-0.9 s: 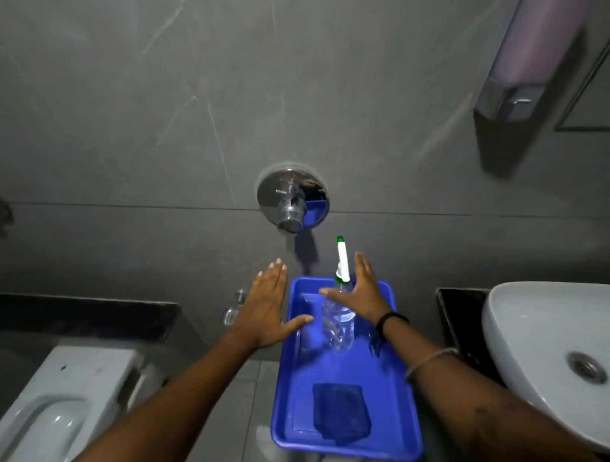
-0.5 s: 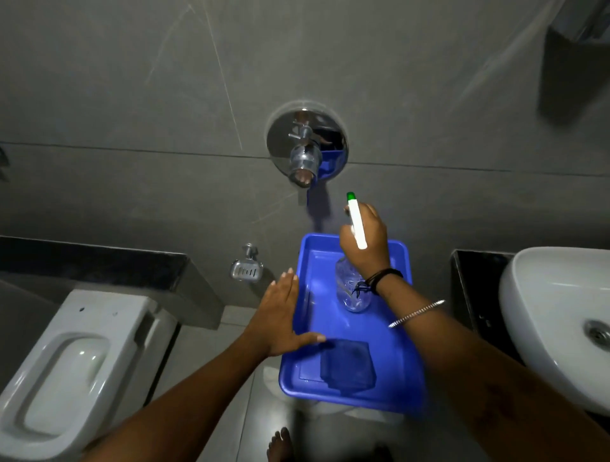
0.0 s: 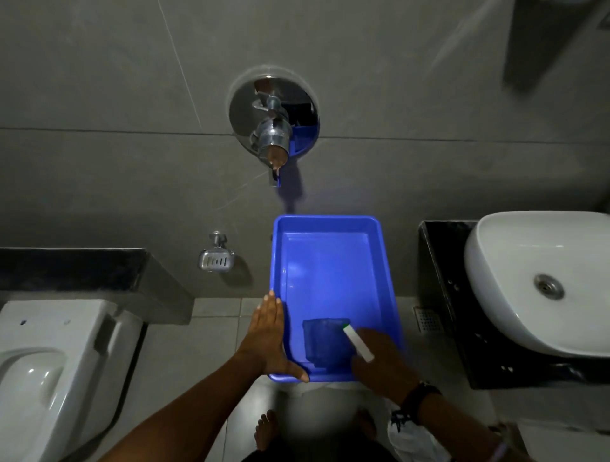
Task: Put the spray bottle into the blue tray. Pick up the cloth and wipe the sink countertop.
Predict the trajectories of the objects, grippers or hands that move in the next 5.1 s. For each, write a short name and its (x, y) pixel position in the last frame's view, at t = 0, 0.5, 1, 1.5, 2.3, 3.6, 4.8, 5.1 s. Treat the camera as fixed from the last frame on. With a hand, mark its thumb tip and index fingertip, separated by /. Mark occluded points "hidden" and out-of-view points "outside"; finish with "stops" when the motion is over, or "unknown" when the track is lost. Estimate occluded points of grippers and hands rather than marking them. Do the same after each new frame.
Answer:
clear spray bottle with white and green trigger: (393, 405) (392, 433) (406, 413) (331, 249) (325, 247) stops
blue cloth: (327, 342) (327, 342) (327, 342) (327, 342) (329, 346) (503, 366) (436, 236) (439, 245)
left hand: (311, 375)/(279, 295) (311, 376)/(278, 296) (313, 376)/(278, 296) (311, 375)/(278, 296) (322, 334)/(315, 337) (572, 428)/(514, 355) (452, 281)/(445, 230) (457, 297)/(452, 241)
right hand: (353, 356)/(346, 348) (351, 379)/(353, 373) (361, 339)/(363, 338) (337, 214)/(333, 203) (338, 338)/(350, 341) (569, 303)/(576, 294) (562, 307)/(569, 298) (563, 307)/(570, 298)

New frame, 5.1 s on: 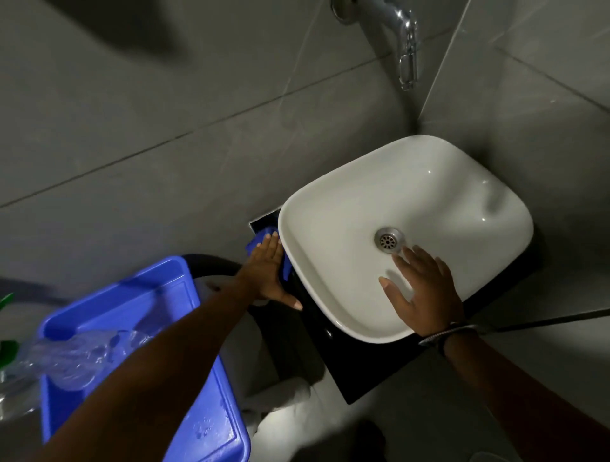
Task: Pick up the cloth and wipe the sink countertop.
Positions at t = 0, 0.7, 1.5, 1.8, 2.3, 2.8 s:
blue cloth: (268, 249) (360, 372) (485, 316) (518, 271) (359, 376) (296, 414)
left hand: (300, 306)/(282, 236) (414, 425)/(365, 349) (400, 296)/(345, 253) (401, 296)/(345, 253) (403, 301)/(348, 254) (264, 418)/(264, 428)
right hand: (384, 281)/(396, 260) (406, 323)/(402, 301) (465, 336)/(480, 300) (475, 290)/(502, 257) (362, 425)/(356, 393) (316, 393)/(298, 378)

